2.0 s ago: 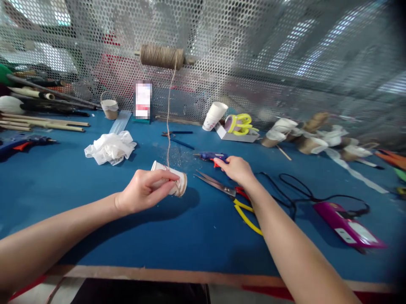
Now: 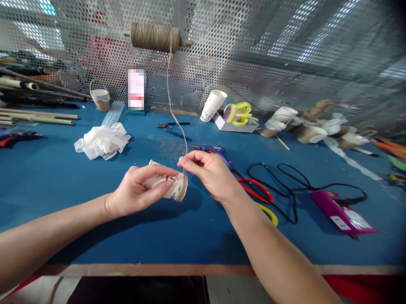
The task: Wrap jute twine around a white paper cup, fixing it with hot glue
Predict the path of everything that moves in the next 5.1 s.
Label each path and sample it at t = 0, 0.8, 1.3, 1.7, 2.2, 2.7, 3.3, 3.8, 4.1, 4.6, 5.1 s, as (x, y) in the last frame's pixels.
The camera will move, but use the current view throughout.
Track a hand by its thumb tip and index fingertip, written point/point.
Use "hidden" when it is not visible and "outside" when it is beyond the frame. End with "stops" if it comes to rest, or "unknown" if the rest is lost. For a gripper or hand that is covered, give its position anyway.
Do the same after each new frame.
white paper cup: (169, 182) (167, 181) (164, 181) (167, 181) (171, 173) (164, 172) (164, 175) (169, 182) (170, 184) (174, 196) (166, 177)
jute twine strand: (175, 117) (173, 115) (171, 114) (173, 113) (175, 113) (171, 114) (169, 113) (176, 114) (166, 117) (160, 117) (151, 117)
left hand: (171, 183)/(176, 179) (169, 181)/(176, 177) (169, 169)/(171, 165) (171, 187)/(179, 186) (170, 190)/(180, 171) (177, 179)/(174, 158) (175, 182)/(174, 162) (179, 195)/(184, 168) (179, 196)/(184, 169) (184, 206)/(188, 183) (176, 187)/(180, 171)
right hand: (176, 158)/(180, 167) (173, 162)/(179, 170) (173, 160)/(179, 169) (174, 162)/(179, 171) (180, 159)/(181, 168) (173, 166)/(176, 167) (178, 157)/(176, 164) (174, 116)/(171, 121) (167, 138)/(158, 137) unknown

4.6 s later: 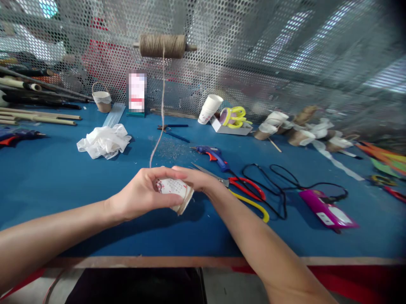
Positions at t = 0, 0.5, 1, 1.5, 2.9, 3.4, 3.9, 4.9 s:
white paper cup: (174, 192) (166, 175) (166, 173) (165, 171) (160, 163) stops
blue hot glue gun: (213, 155) (213, 155) (213, 155) (219, 142) (201, 170) (203, 165) (213, 167) (215, 167)
jute twine strand: (162, 119) (155, 119) (158, 111) stops
left hand: (183, 201)/(187, 180) (176, 184)/(180, 169) (174, 173)/(174, 167) (170, 167)/(172, 163) (166, 161)/(168, 158) (168, 165)/(170, 161) (167, 169)/(172, 163) (168, 170)/(173, 165)

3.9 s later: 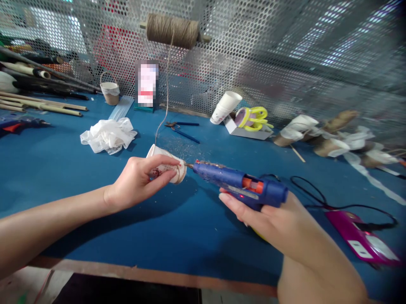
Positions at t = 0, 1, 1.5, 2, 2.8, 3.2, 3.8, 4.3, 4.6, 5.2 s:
white paper cup: (167, 165) (168, 166) (168, 168) (168, 167) (169, 168) (170, 169) (170, 169) (168, 166) (168, 166) (179, 189)
blue hot glue gun: (241, 186) (246, 188) (240, 195) (242, 193) (247, 192) (249, 187) (248, 186) (267, 166) (237, 153) (236, 161)
left hand: (173, 173)/(179, 166) (173, 174)/(179, 168) (175, 169)/(176, 165) (174, 170)/(178, 166) (174, 176)/(180, 169) (174, 181)/(182, 177) (174, 181)/(183, 177) (174, 171)/(178, 166) (173, 172)/(178, 166) (184, 206)/(192, 203)
right hand: (218, 195)/(224, 200) (221, 198)/(224, 201) (227, 200)/(222, 206) (229, 196)/(223, 204) (229, 196)/(226, 204) (229, 198)/(229, 207) (227, 197)/(228, 205) (243, 173)/(231, 172) (226, 153)/(233, 161) (191, 152)/(171, 181)

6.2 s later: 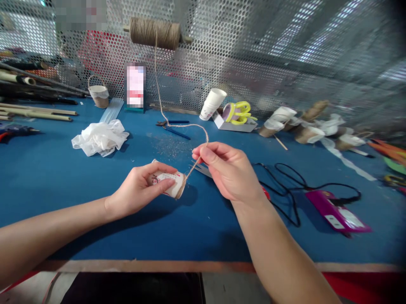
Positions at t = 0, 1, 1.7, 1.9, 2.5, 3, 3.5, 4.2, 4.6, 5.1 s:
white paper cup: (168, 180) (169, 179) (166, 175) (165, 173) (168, 176) (171, 188) (173, 169) (167, 173) (168, 176) (168, 177)
jute twine strand: (168, 123) (160, 124) (157, 120) (154, 118) (154, 117) (155, 116) (161, 116) (160, 119) (153, 120) (157, 116)
left hand: (175, 180)/(177, 174) (172, 189)/(180, 181) (170, 184)/(177, 180) (169, 176)/(172, 171) (171, 189)/(179, 188) (169, 209)/(184, 217) (177, 187)/(174, 145) (181, 176)/(174, 152) (182, 182)/(177, 158) (182, 186)/(176, 161)
right hand: (197, 148)/(198, 150) (185, 152)/(184, 156) (176, 157)/(174, 163) (174, 158)/(175, 163) (175, 161)/(175, 166) (175, 170)/(182, 171) (184, 155)/(189, 158) (185, 154)/(191, 161) (180, 157)/(185, 164) (176, 158)/(183, 165)

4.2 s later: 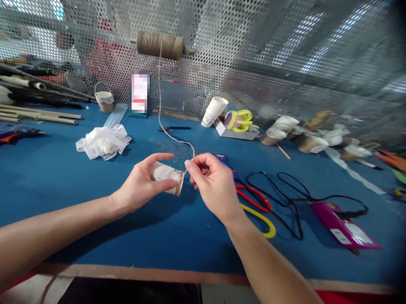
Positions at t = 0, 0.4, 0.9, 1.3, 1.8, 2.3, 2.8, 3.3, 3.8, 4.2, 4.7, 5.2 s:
white paper cup: (167, 178) (168, 182) (167, 182) (169, 187) (164, 183) (161, 178) (158, 163) stops
blue hot glue gun: (221, 160) (221, 160) (221, 160) (221, 160) (221, 160) (216, 162) (228, 144) (208, 171) (202, 174) (202, 174) (201, 178) (203, 177)
jute twine strand: (161, 126) (155, 127) (158, 123) (150, 122) (150, 111) stops
left hand: (180, 183)/(174, 158) (181, 189)/(177, 164) (181, 192)/(176, 167) (181, 195)/(175, 174) (174, 184)/(170, 169) (170, 175)/(168, 166) (166, 161)/(164, 152) (168, 160)/(167, 152) stops
right hand: (185, 160)/(191, 168) (180, 164)/(185, 171) (176, 164)/(182, 171) (166, 169)/(168, 173) (227, 143)/(226, 146) (222, 169)/(225, 166) (224, 157)/(217, 163) (199, 182)/(202, 181) (197, 184)/(199, 183) (197, 183)/(200, 182) (196, 187)/(198, 190) (197, 186)/(200, 189)

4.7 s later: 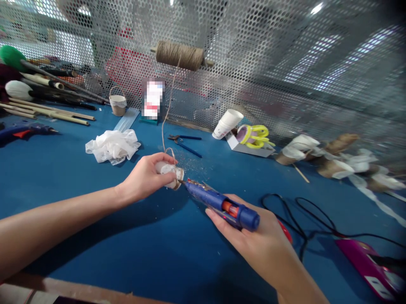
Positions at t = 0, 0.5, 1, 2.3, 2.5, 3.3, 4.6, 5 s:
blue hot glue gun: (222, 205) (224, 205) (224, 208) (230, 204) (231, 204) (231, 202) (233, 203) (224, 209)
right hand: (209, 208)/(210, 211) (210, 207)/(212, 211) (208, 209)/(211, 212) (213, 207)/(214, 205) (213, 208)/(213, 203) (211, 207)/(212, 201) (214, 208)/(214, 201) (209, 215)/(210, 215)

